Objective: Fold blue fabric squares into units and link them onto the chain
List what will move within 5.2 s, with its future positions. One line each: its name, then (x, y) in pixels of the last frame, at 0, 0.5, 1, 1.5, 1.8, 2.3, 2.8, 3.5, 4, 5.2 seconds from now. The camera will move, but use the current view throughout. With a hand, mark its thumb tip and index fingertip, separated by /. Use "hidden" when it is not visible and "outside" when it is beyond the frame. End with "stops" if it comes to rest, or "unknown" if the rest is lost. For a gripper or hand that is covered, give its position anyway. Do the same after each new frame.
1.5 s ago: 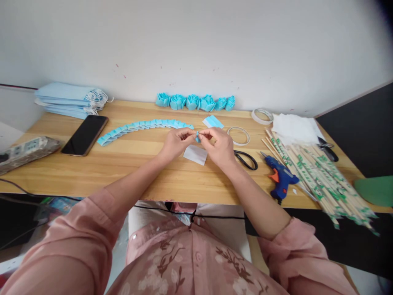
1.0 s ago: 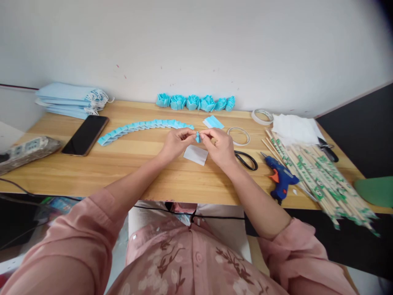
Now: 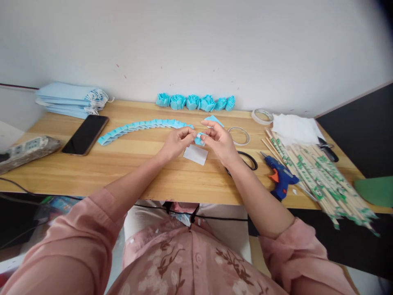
right hand: (199, 136)/(200, 123) (199, 139)/(198, 126) (200, 139)/(197, 126) (199, 139)/(196, 128) (198, 141)/(195, 128) (200, 139)/(197, 127) (206, 134)/(204, 136) (202, 138)/(198, 139) (201, 139)/(199, 142) (211, 130)/(207, 135)

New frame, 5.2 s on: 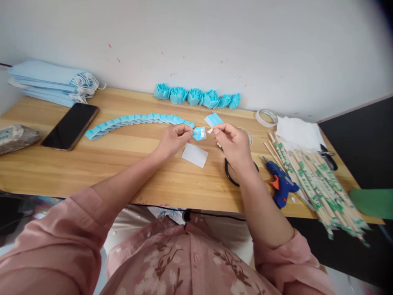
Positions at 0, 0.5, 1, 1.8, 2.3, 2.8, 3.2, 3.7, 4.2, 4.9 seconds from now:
folded blue fabric unit: (199, 134) (201, 137) (200, 134) (197, 131) (196, 131) (196, 132) (196, 129) (196, 129) (200, 137) (217, 121)
short white tape backing scrap: (210, 130) (171, 184) stops
long white tape backing scrap: hidden hidden hidden hidden hidden hidden (204, 132) (196, 195) stops
left hand: (193, 133)/(192, 137) (195, 136)/(193, 138) (197, 128)/(195, 134) (196, 136)/(193, 143) (197, 137)/(190, 144) (197, 137)/(190, 145) (193, 134)/(188, 141) (194, 134)/(188, 139) (196, 142)/(191, 146) (187, 118)/(188, 120)
right hand: (214, 130)/(209, 136) (213, 132)/(210, 125) (204, 138)/(203, 123) (205, 136)/(201, 137) (202, 138)/(200, 138) (203, 138)/(199, 141) (210, 135)/(207, 138) (202, 153)/(202, 158) (206, 138)/(209, 136) (224, 123)/(228, 119)

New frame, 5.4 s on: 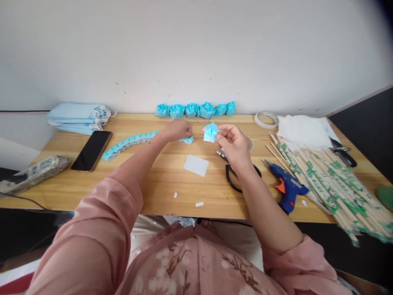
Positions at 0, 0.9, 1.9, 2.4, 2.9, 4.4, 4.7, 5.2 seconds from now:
folded blue fabric unit: (211, 132) (201, 138) (207, 136) (204, 136) (207, 134) (198, 142) stops
left hand: (187, 135)/(188, 136) (190, 131)/(190, 134) (182, 145)/(186, 147) (185, 149)/(185, 152) (184, 148)/(189, 147) (187, 149)/(187, 150) stops
right hand: (216, 136)/(218, 130) (206, 139)/(210, 134) (211, 138)/(216, 133) (208, 137)/(212, 135) (211, 136)/(215, 133) (202, 143)/(201, 142) stops

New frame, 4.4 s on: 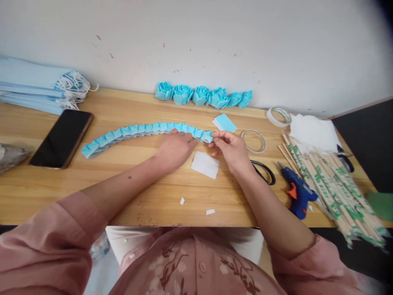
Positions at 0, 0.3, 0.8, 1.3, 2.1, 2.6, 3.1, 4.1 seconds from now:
left hand: (193, 145)/(192, 145) (193, 145)/(192, 145) (193, 145)/(192, 145) (190, 145)/(191, 146) (191, 144)/(190, 146) (189, 145)/(193, 144) (190, 145)/(193, 145) (189, 142)/(198, 139)

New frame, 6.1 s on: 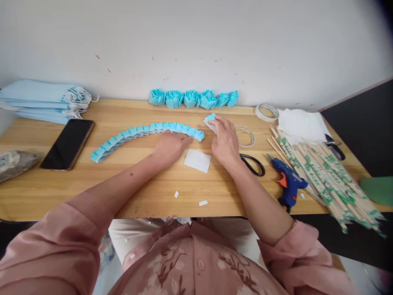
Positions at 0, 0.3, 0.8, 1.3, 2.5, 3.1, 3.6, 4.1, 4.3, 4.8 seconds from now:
blue and white fabric square: (211, 120) (211, 120) (211, 120) (211, 120) (211, 120) (211, 120) (211, 120) (220, 113) (205, 143) (193, 162)
left hand: (185, 143)/(188, 141) (184, 141)/(188, 139) (184, 142)/(189, 139) (184, 142)/(188, 140) (189, 151)/(190, 152) (188, 151)/(189, 150) (192, 161)/(196, 159) (193, 164)/(190, 166) (189, 147)/(187, 153) (189, 145)/(183, 151)
right hand: (217, 136)/(207, 123) (220, 137)/(207, 130) (215, 137)/(205, 131) (219, 137)/(207, 134) (243, 158)/(234, 152) (173, 235)/(175, 186) (227, 138)/(220, 133) (223, 117)/(226, 123) (216, 148)/(216, 152) (203, 169)/(198, 168)

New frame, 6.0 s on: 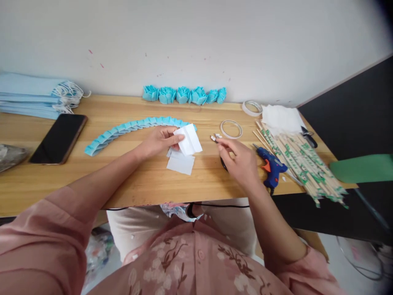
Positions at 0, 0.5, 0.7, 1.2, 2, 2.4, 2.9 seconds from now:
blue and white fabric square: (189, 139) (186, 142) (186, 143) (187, 143) (188, 140) (188, 137) (180, 130)
black-handled scissors: (222, 152) (222, 152) (232, 152) (247, 147) (225, 156) stops
left hand: (187, 137)/(179, 146) (187, 139)/(178, 148) (188, 140)/(178, 149) (187, 141)/(179, 149) (187, 137)/(181, 146) (189, 136)/(182, 142) (177, 119)/(170, 131)
right hand: (220, 147)/(214, 142) (229, 168)/(229, 155) (231, 172)/(231, 166) (276, 151)/(273, 156) (239, 152)/(234, 146) (191, 132)/(190, 132) (187, 129)/(189, 132)

